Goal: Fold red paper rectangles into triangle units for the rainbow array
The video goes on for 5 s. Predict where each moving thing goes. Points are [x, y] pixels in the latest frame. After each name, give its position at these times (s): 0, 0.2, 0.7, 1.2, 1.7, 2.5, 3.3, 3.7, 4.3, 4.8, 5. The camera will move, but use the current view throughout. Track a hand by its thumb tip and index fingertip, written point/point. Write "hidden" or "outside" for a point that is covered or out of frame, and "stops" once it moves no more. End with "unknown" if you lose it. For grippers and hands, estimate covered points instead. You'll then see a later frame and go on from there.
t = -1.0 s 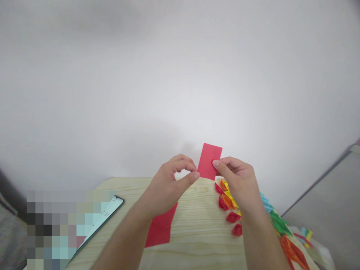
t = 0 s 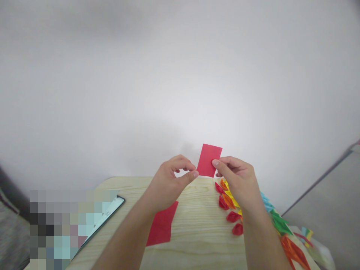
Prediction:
red paper rectangle: [209, 160] [208, 160] [200, 161] [200, 159] [200, 160] [205, 168] [206, 176] [204, 173] [206, 178] stops
left hand: [199, 172]/[199, 177] [198, 167]/[197, 165] [194, 162]/[192, 162] [191, 161]/[190, 161] [196, 168]/[194, 163] [199, 172]/[195, 167] [199, 173]/[197, 166] [199, 173]/[198, 172] [201, 175]/[201, 176] stops
right hand: [214, 161]/[213, 165] [212, 162]/[211, 164] [206, 166]/[204, 168] [202, 166]/[202, 161] [206, 168]/[204, 163] [209, 173]/[212, 172] [203, 178]/[205, 181] [205, 177]/[205, 176] [211, 174]/[212, 172] stops

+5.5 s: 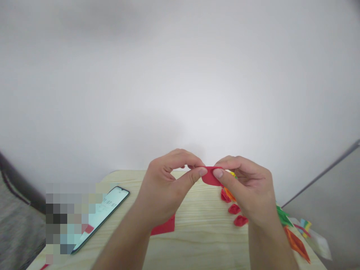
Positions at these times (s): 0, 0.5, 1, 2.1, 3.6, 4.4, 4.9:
red paper rectangle: [211, 175] [210, 178] [206, 182] [210, 169] [205, 164] [206, 167] [205, 167]
left hand: [206, 169]/[205, 172] [207, 171]/[206, 175] [206, 169]/[205, 173] [206, 169]/[200, 181] [200, 165]/[200, 164] [201, 164]/[203, 165] [201, 164]/[201, 169]
right hand: [216, 171]/[216, 172] [215, 173]/[215, 173] [214, 171]/[212, 175] [215, 161]/[214, 166] [217, 164]/[215, 163] [214, 167]/[211, 168] [214, 167]/[211, 168]

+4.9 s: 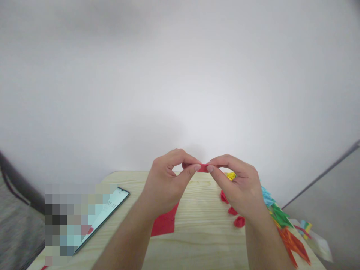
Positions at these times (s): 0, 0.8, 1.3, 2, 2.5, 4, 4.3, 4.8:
red paper rectangle: [204, 168] [203, 167] [208, 164] [209, 157] [206, 157] [206, 155] stops
left hand: [199, 165]/[199, 170] [197, 166]/[198, 169] [200, 163]/[196, 165] [202, 161]/[198, 162] [205, 165]/[201, 170] [197, 163]/[199, 165] [197, 162]/[199, 163] [196, 159]/[199, 162]
right hand: [212, 168]/[209, 169] [212, 168]/[209, 168] [203, 170]/[201, 168] [207, 167]/[206, 166] [208, 164]/[206, 163] [217, 162]/[220, 147] [215, 164]/[217, 160] [213, 168]/[217, 169]

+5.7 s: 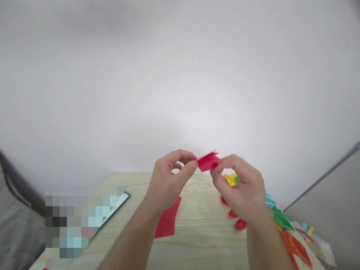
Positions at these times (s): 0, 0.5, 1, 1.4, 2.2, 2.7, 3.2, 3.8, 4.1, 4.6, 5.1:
red paper rectangle: [208, 161] [199, 155] [200, 160] [199, 213] outside outside outside outside outside outside outside
left hand: [196, 162]/[197, 161] [191, 156]/[192, 159] [194, 158]/[194, 162] [191, 203]/[193, 191] outside outside outside outside outside outside outside
right hand: [218, 174]/[217, 176] [215, 172]/[219, 162] [210, 172]/[202, 171] [211, 226]/[200, 230] outside outside outside outside outside outside outside

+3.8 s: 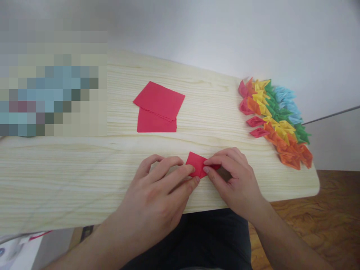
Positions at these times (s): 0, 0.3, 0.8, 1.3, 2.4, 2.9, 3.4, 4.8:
red paper rectangle: [197, 165] [198, 165] [198, 165] [197, 168] [199, 172] [198, 173] [198, 180] [201, 173]
left hand: [188, 189]/[201, 183] [191, 189]/[205, 180] [191, 192]/[203, 183] [193, 196]/[209, 187] [198, 205]/[211, 190] [199, 205]/[212, 191] [183, 207]/[202, 195] [193, 181]/[190, 184]
right hand: [208, 167]/[206, 166] [209, 169]/[209, 165] [210, 169]/[209, 165] [208, 169]/[204, 167] [211, 175]/[211, 169] [210, 175]/[212, 168] [207, 178]/[210, 167] [205, 185]/[206, 181]

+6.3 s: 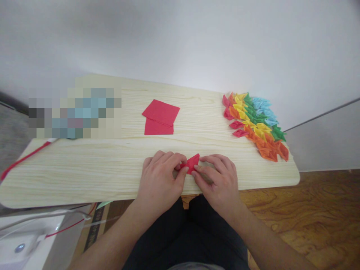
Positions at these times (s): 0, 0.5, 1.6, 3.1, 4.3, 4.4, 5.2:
red paper rectangle: [191, 164] [192, 163] [190, 173] outside outside outside outside
left hand: [185, 167]/[185, 167] [182, 169]/[188, 167] [187, 195]/[192, 183] outside/[213, 5] outside outside outside
right hand: [196, 172]/[195, 169] [196, 172]/[195, 170] [202, 178]/[198, 174] unknown

